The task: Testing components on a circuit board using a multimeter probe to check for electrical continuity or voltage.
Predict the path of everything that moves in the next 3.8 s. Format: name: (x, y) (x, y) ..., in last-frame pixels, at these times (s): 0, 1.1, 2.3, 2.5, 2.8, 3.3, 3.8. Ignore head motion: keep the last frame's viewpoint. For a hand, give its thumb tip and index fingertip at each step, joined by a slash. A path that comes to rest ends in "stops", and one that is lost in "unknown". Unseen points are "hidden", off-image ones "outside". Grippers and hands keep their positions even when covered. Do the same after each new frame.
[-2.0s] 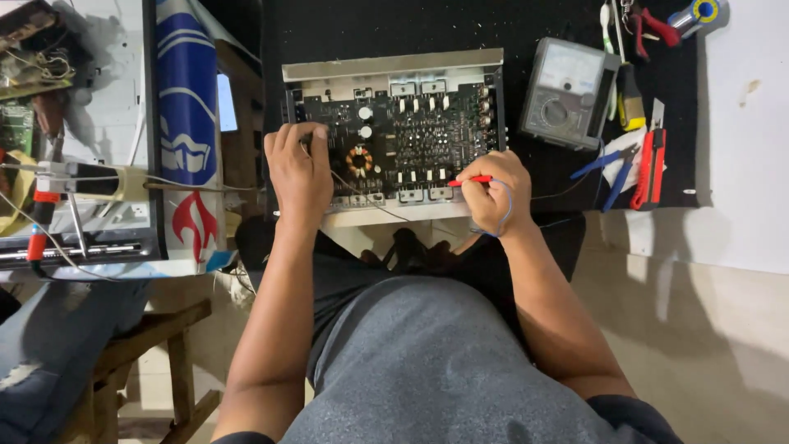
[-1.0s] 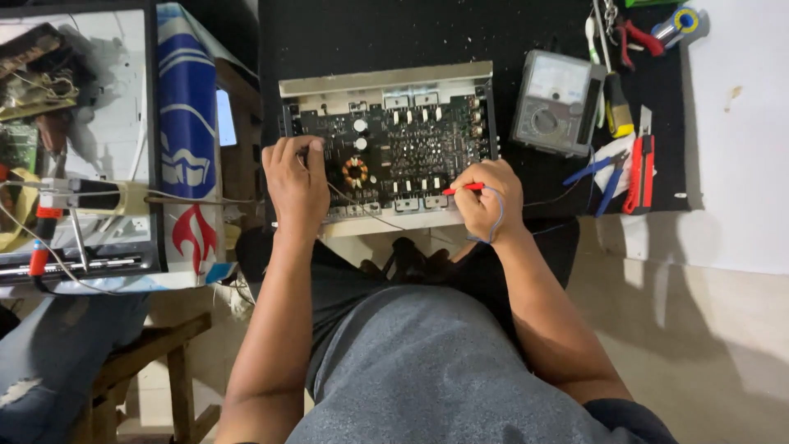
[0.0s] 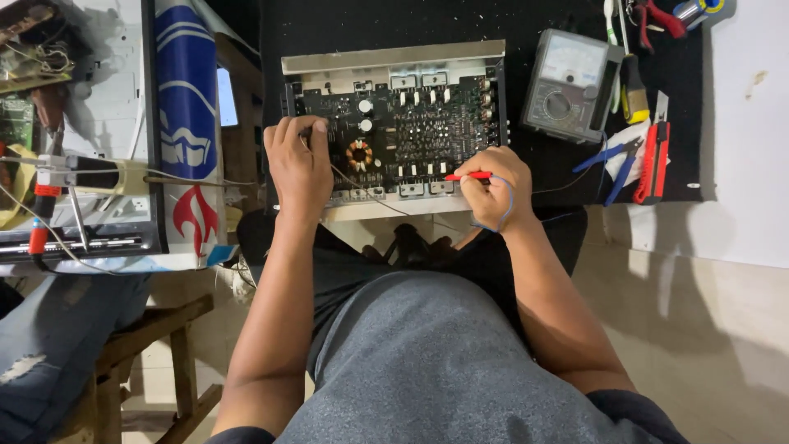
red multimeter probe: (470, 176) (459, 177) (456, 178) (448, 182) stops
right hand: (463, 176)/(460, 178) (453, 179)/(452, 180) (451, 180)/(449, 180) (443, 183)/(440, 182) stops

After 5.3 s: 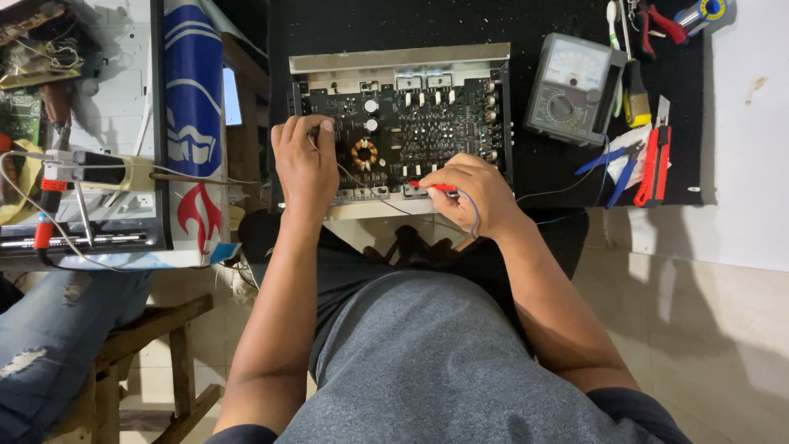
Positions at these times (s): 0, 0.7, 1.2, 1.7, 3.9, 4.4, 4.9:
red multimeter probe: (435, 186) (436, 186) (436, 186) (440, 182) hidden hidden (443, 170)

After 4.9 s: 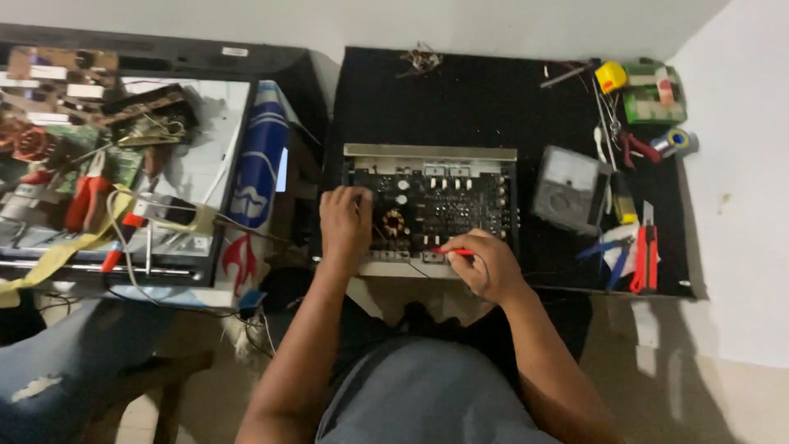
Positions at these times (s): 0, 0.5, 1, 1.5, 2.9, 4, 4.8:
red multimeter probe: (455, 252) (465, 264) (471, 261) (476, 260) (482, 258) stops
left hand: (365, 211)/(366, 212) (378, 207)/(379, 211) stops
right hand: (452, 262)/(450, 257) (461, 269)/(460, 265) (466, 263)/(463, 260) (470, 261)/(468, 261) (478, 257)/(475, 259) (488, 256)/(480, 258) (485, 258)/(480, 259)

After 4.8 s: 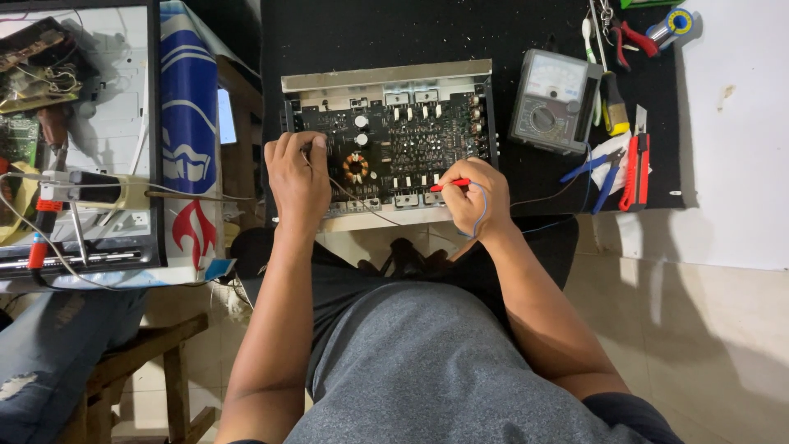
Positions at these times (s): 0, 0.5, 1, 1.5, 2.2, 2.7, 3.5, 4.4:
red multimeter probe: (452, 185) (461, 180) (470, 183) (466, 184) (467, 184) (470, 181) (476, 171) (496, 148)
right hand: (450, 185)/(443, 186) (456, 180)/(448, 182) (467, 181)/(459, 183) (464, 183)/(456, 186) (464, 185)/(457, 187) (467, 180)/(459, 183) (471, 169)/(465, 168) (490, 144)/(490, 137)

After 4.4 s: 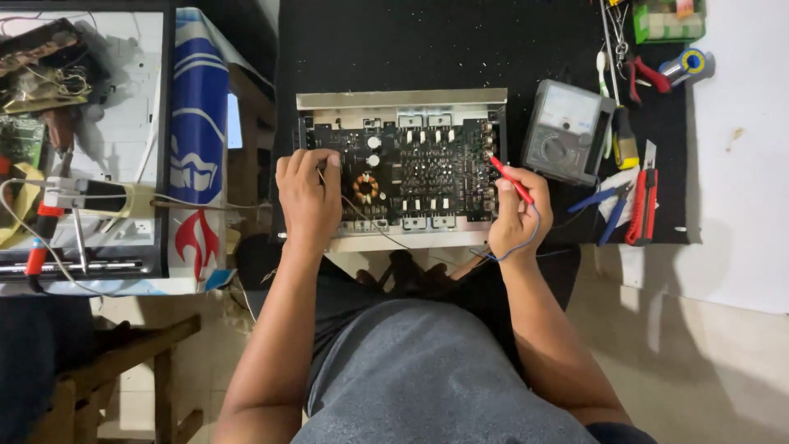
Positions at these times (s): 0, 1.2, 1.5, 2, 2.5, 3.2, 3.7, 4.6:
red multimeter probe: (510, 180) (485, 180) (485, 181) (486, 181) (488, 183) (490, 184) (486, 183) (482, 183)
right hand: (505, 177)/(505, 169) (479, 179)/(475, 170) (478, 180)/(474, 172) (480, 181)/(476, 175) (482, 182)/(476, 178) (484, 186)/(478, 182) (478, 184)/(476, 178) (475, 180)/(473, 175)

